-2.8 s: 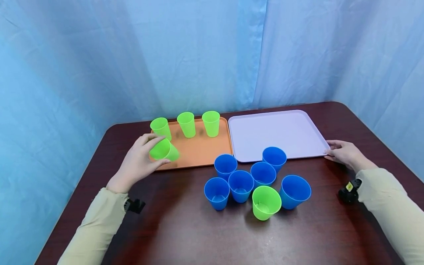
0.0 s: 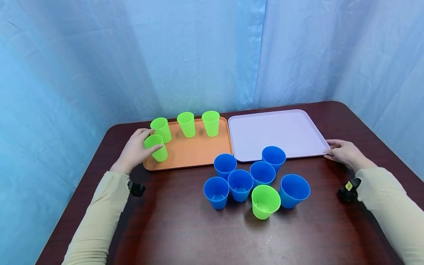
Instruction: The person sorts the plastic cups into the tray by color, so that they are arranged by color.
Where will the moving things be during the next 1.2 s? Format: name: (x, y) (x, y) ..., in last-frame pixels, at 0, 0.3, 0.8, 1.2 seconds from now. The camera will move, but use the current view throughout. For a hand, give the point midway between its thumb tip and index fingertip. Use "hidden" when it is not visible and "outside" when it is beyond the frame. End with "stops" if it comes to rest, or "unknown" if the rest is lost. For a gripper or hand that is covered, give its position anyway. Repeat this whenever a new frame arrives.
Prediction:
left hand: (163, 138) (166, 138) (173, 137) unknown

